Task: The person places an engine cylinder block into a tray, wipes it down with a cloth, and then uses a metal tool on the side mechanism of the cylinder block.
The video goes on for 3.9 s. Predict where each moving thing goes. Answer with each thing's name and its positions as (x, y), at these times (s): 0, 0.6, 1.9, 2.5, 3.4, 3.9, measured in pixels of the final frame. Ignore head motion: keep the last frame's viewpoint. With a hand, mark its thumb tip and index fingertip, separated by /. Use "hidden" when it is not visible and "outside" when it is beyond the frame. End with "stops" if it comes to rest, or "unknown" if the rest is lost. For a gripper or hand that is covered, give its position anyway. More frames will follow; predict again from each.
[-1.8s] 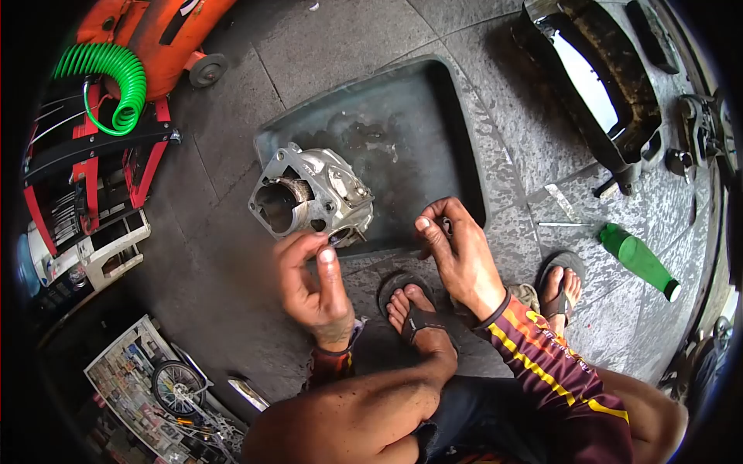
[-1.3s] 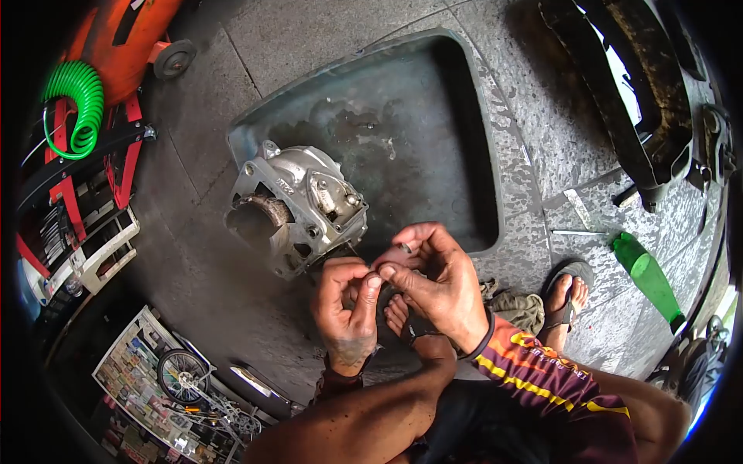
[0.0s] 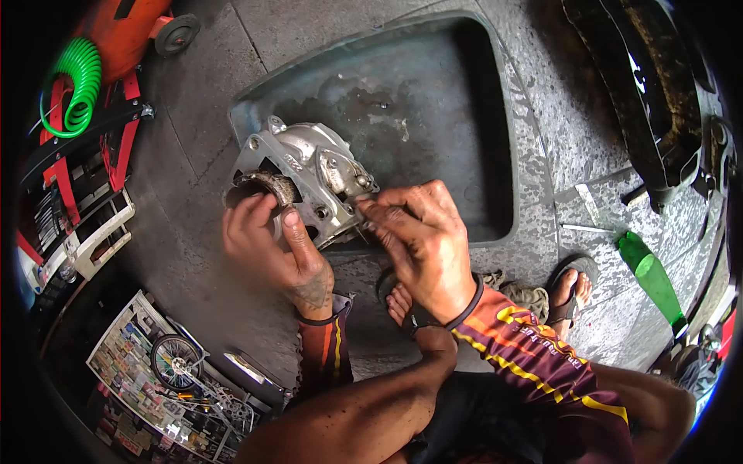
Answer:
right hand: (380, 230)/(368, 206) (371, 225)/(366, 207) (373, 231)/(363, 216) (384, 210)/(371, 197) (369, 233)/(357, 216) (350, 227)/(339, 205)

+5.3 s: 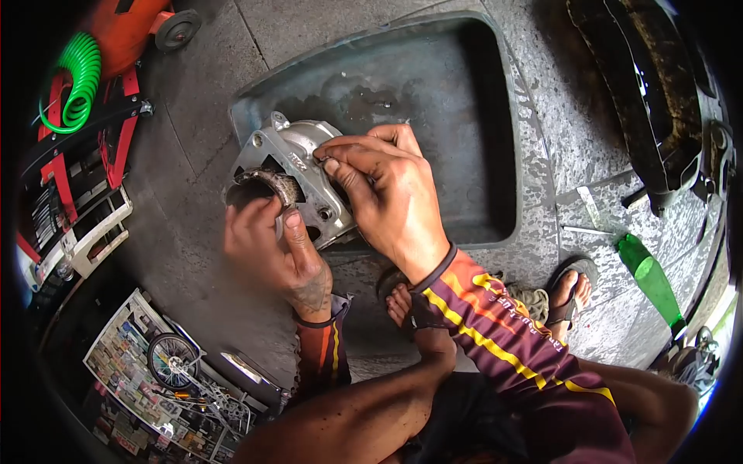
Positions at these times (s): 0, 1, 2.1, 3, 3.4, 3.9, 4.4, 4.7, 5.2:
silver engine cylinder block: (290, 180) hidden (299, 180) (300, 179) (303, 179) (306, 180) stops
right hand: (337, 167)/(329, 157) (336, 181)/(328, 163) (358, 216)/(348, 193) (353, 213)/(344, 194) (361, 220)/(354, 204) (364, 227)/(357, 212) (382, 111)/(378, 101) (365, 165)/(356, 154) (384, 182)/(377, 173)

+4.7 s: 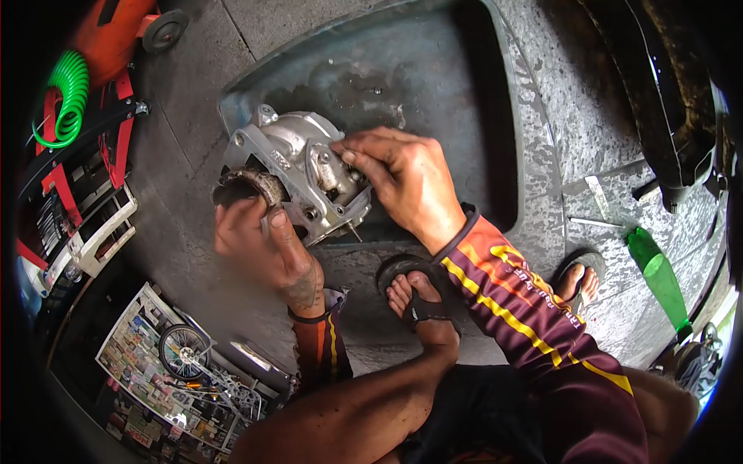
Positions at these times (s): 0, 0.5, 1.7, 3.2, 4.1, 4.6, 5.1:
right hand: (352, 157)/(343, 145) (374, 174)/(367, 164) (372, 178)/(365, 166) (373, 161)/(370, 150) (374, 224)/(366, 203) (372, 227)/(358, 207) (366, 240)/(348, 218)

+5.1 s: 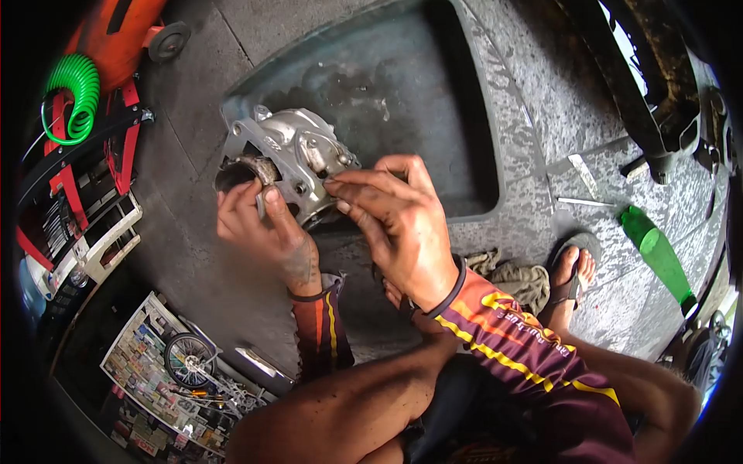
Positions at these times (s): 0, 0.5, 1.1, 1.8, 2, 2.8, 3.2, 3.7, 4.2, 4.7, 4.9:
silver engine cylinder block: (286, 165) (291, 166) (292, 168) (269, 172) (276, 168) (286, 167) stops
dirty beige cloth: (513, 281) (513, 281) (475, 274) (292, 145) (322, 142) (399, 171) (382, 174) (387, 184) (378, 179) (355, 140) (384, 189)
left hand: (273, 195)/(263, 190) (271, 189)/(257, 180) (273, 186)/(262, 177) (274, 184)/(265, 178) (274, 187)/(265, 180) (277, 186)/(265, 178) (275, 185)/(263, 177) (274, 183)/(261, 176) stops
right hand: (351, 215)/(333, 194) (385, 173)/(376, 154) (474, 322)/(481, 288) (295, 162)/(306, 135) (318, 139)/(322, 115) (383, 129)/(392, 123) (353, 149)/(363, 137) (363, 156)/(375, 148) (355, 146)/(370, 139) (351, 137)/(351, 128) (386, 180)/(379, 169)

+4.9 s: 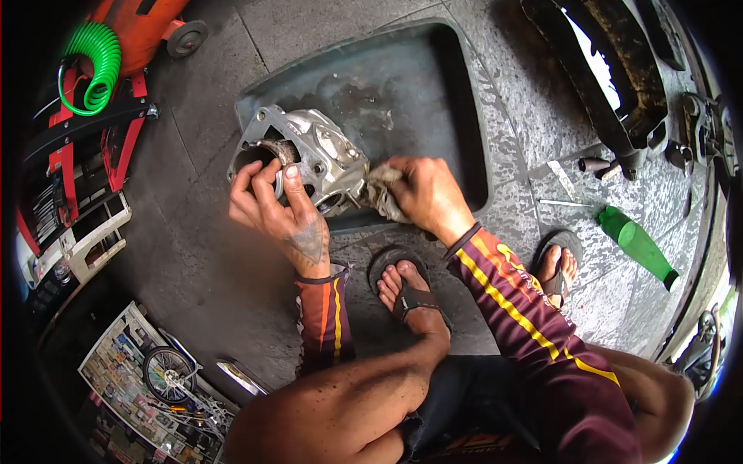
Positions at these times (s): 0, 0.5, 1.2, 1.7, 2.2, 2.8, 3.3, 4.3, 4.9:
silver engine cylinder block: (300, 160) (288, 158) (281, 176) stops
dirty beige cloth: (384, 191) (366, 162) (403, 148) (384, 184) (340, 261) (329, 236) (493, 152) (515, 182) (534, 186)
left hand: (291, 165)/(279, 162) (295, 164)/(282, 162) (224, 243)/(211, 187) (318, 312)/(319, 255) (354, 278)/(377, 228) (355, 260)/(405, 200) (368, 368)/(458, 236) (442, 256)/(459, 155) (476, 193)/(515, 161)
right hand: (390, 179)/(384, 170) (371, 159)/(379, 150) (405, 165)/(402, 140) (397, 226)/(387, 209) (346, 310)/(327, 259) (348, 354)/(328, 322) (558, 147)/(561, 102) (601, 262)/(603, 136) (518, 168)/(487, 209)

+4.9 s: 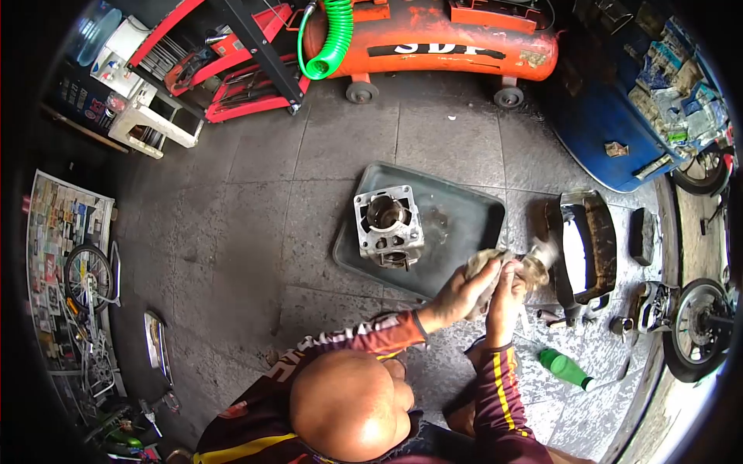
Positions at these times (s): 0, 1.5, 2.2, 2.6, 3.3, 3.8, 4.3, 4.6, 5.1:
silver engine cylinder block: (388, 225) (412, 217) (415, 219) (415, 219) (400, 207) (406, 215) (408, 234) (411, 224) (393, 226)
dirty beige cloth: (513, 273) (438, 255) (431, 258) (418, 293) (448, 219) (424, 251) (424, 174) (436, 159) (412, 196)
left hand: (494, 263)/(508, 264) (408, 255)/(403, 266) (409, 255)/(405, 264) (407, 255)/(405, 263) (374, 259)/(375, 246) (361, 194)/(386, 189) (362, 190)/(389, 188) (377, 191)/(396, 197) (370, 188)/(396, 191)
right hand: (510, 262)/(489, 281) (435, 255)/(446, 247) (426, 269)/(446, 247) (421, 297)/(426, 282) (419, 228)/(442, 203) (407, 277)/(410, 255) (406, 198)/(414, 181) (425, 193)/(431, 162) (399, 247)/(402, 218)

